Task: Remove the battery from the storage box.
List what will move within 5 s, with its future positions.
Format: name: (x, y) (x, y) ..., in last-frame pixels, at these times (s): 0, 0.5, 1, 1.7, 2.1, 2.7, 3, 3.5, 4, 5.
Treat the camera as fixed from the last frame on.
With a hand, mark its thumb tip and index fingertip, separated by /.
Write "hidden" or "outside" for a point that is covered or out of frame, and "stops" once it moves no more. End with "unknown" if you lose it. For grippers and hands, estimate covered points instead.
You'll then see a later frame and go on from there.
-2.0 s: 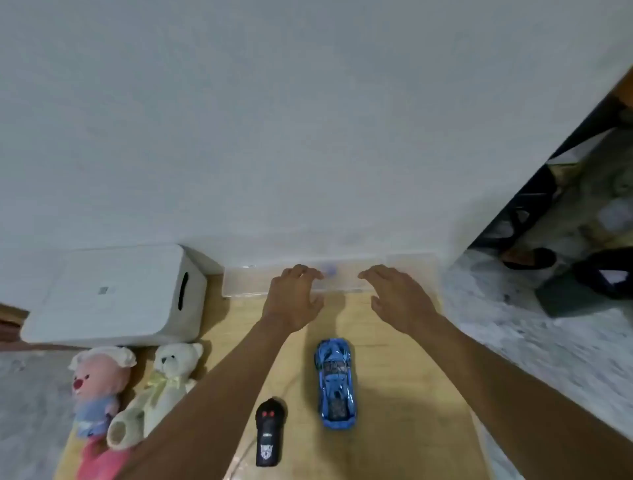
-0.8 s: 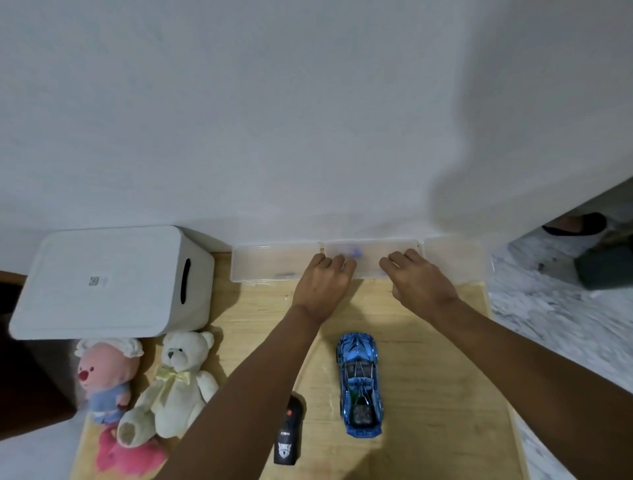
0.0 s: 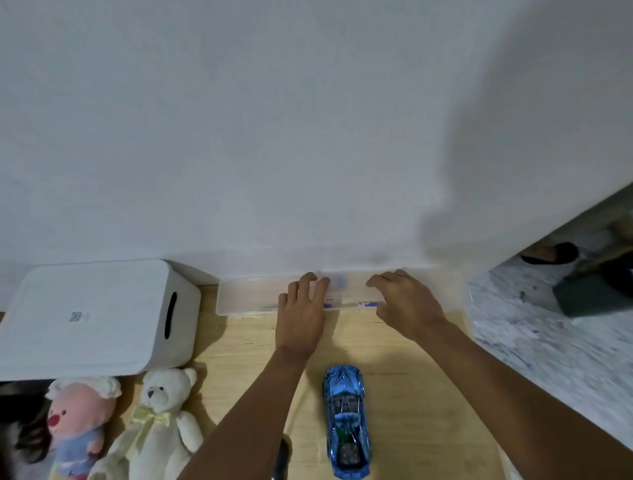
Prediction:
clear plastic battery box lid: (356, 285) (360, 271) (361, 265) stops
blue AA battery: (337, 286) (337, 286) (337, 286) (337, 286) (337, 286) (337, 286) (335, 287) (340, 297) (344, 297) hidden
left hand: (316, 311)/(322, 281) (315, 313)/(321, 260) (343, 305)/(322, 257) (339, 305)/(319, 259) (339, 306)/(320, 259) (340, 307)/(317, 258) stops
right hand: (385, 299)/(368, 280) (379, 296)/(376, 267) (371, 310)/(376, 264) (364, 297)/(358, 294) (370, 296)/(363, 292) (353, 301)/(351, 290) (352, 289)/(349, 286) (348, 297)/(338, 286) (350, 300)/(341, 290) (333, 298)/(339, 298)

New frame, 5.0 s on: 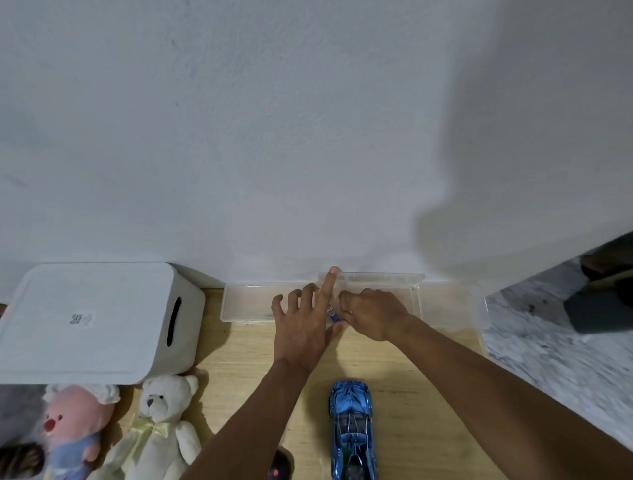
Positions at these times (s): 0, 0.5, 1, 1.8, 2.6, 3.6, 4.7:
clear plastic battery box lid: (371, 277) (371, 277) (372, 277) (372, 277) (371, 278) (371, 280) (373, 295)
blue AA battery: hidden hidden hidden (388, 334) (383, 349) (364, 338) (366, 338)
blue AA battery: (333, 316) (337, 310) (354, 310) (378, 346) (368, 336) (369, 330) (369, 330)
right hand: (342, 310)/(349, 309) (339, 304)/(348, 312) (360, 312)/(364, 305) (379, 352)/(376, 338) (379, 357)/(382, 346) (411, 372)/(373, 343) (402, 296)/(399, 283)

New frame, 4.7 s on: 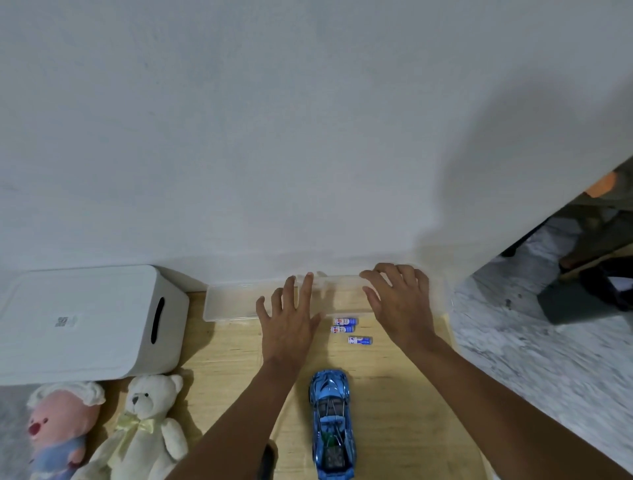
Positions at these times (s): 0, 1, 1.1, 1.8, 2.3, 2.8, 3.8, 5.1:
clear plastic tool box lid: (245, 301) (245, 301) (245, 301) (245, 301) (245, 301) (247, 298) (249, 295) (247, 285)
left hand: (321, 311)/(305, 273) (308, 325)/(309, 314) (309, 319)/(311, 308) (282, 355)/(274, 338) (217, 335)/(213, 310) (216, 324)/(224, 298) (208, 335)/(217, 326) (234, 320)/(211, 271)
right hand: (372, 286)/(369, 273) (373, 316)/(363, 308) (373, 315)/(361, 305) (367, 346)/(357, 330) (281, 331)/(271, 313) (277, 327)/(262, 307) (283, 329)/(271, 316) (273, 320)/(262, 277)

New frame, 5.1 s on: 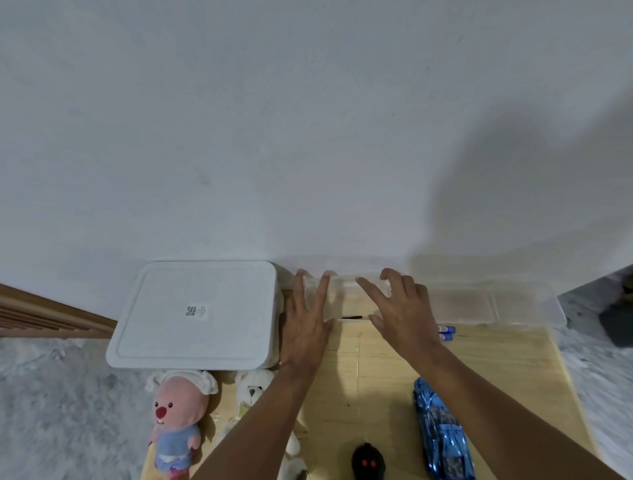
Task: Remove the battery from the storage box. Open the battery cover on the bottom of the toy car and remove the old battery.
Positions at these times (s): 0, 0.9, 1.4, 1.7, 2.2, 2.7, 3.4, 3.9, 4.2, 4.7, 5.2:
blue toy car: (443, 433) (443, 433) (443, 433) (443, 433) (443, 433) (443, 433) (443, 438) (469, 435) (496, 426) (497, 401) (506, 409)
clear plastic tool box lid: (348, 286) (348, 280) (349, 278) (349, 282) (349, 299) (348, 309) stops
small black screwdriver: (352, 318) (352, 318) (347, 310) (362, 315) hidden hidden (483, 439) hidden hidden hidden hidden
left hand: (338, 320)/(324, 270) (334, 319)/(323, 270) (338, 317)/(322, 273) (335, 320)/(323, 271) (341, 340)/(321, 301) (357, 357)/(349, 335) (451, 460)/(442, 417) (474, 446)/(458, 414) (480, 438)/(475, 405) (478, 404)/(485, 375) (516, 425)/(500, 377)
right hand: (376, 323)/(368, 279) (356, 315)/(351, 308) (360, 308)/(359, 309) (371, 321)/(369, 317) (386, 312)/(383, 305) (414, 358)/(413, 355) (462, 441)/(457, 419) (485, 437)/(478, 401) (524, 423)/(514, 399) (520, 404)/(522, 372) (524, 395)/(525, 369)

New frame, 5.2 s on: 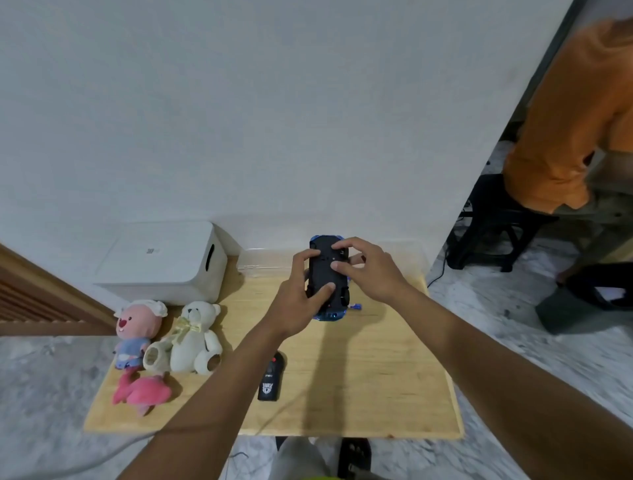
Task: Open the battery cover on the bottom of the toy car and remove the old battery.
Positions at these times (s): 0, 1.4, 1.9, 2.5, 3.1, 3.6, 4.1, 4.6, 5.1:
blue toy car: (328, 277) (331, 300) (326, 300) (324, 300) (322, 302) (326, 302) stops
left hand: (328, 281)/(318, 253) (337, 315)/(319, 286) (332, 314)/(315, 285) (331, 312)/(313, 284) (329, 313)/(310, 286) (332, 314)/(313, 287) (335, 317)/(318, 289) stops
right hand: (332, 263)/(333, 248) (334, 266)/(340, 263) (331, 264)/(339, 261) (328, 267)/(333, 264) (326, 271)/(327, 266) (329, 264)/(327, 263) (331, 264)/(330, 260) (326, 267)/(325, 262) (328, 267)/(332, 265)

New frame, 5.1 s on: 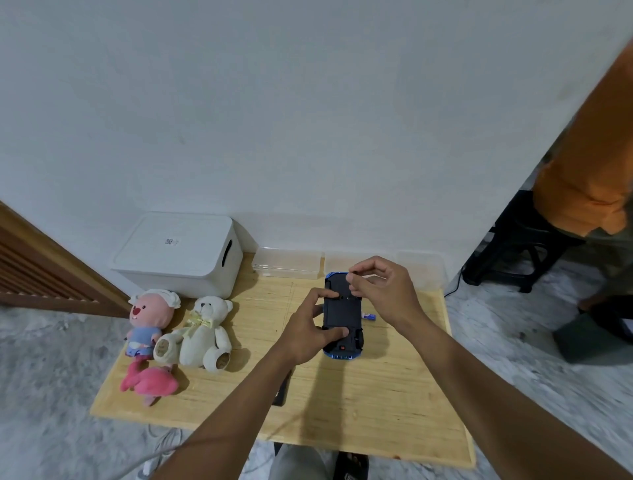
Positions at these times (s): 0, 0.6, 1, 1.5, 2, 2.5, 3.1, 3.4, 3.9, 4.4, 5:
blue toy car: (342, 315) (342, 318) (342, 319) (339, 320) (337, 323) (337, 317) (337, 313) (337, 312) (337, 312) (339, 314) (330, 324)
small black screwdriver: (352, 281) (350, 286) (349, 286) (346, 287) (347, 285) (346, 282) (348, 276) (344, 276) (345, 276) (347, 278) (363, 325)
left hand: (346, 330)/(336, 297) (346, 333)/(331, 302) (344, 332)/(339, 298) (341, 334)/(333, 304) (342, 336)/(333, 306) (341, 332)/(331, 302) (341, 327)/(331, 297) (341, 324)/(330, 296) (340, 326)/(331, 297) (342, 327)/(332, 298) (331, 338)/(326, 308)
right hand: (348, 277)/(352, 274) (348, 282)/(351, 279) (344, 281)/(348, 278) (343, 284)/(347, 279) (343, 281)/(345, 276) (343, 279)/(344, 273) (347, 274)/(341, 266) (340, 275)/(343, 272) (344, 276)/(343, 267) (346, 276)/(342, 270) (358, 322)/(361, 317)

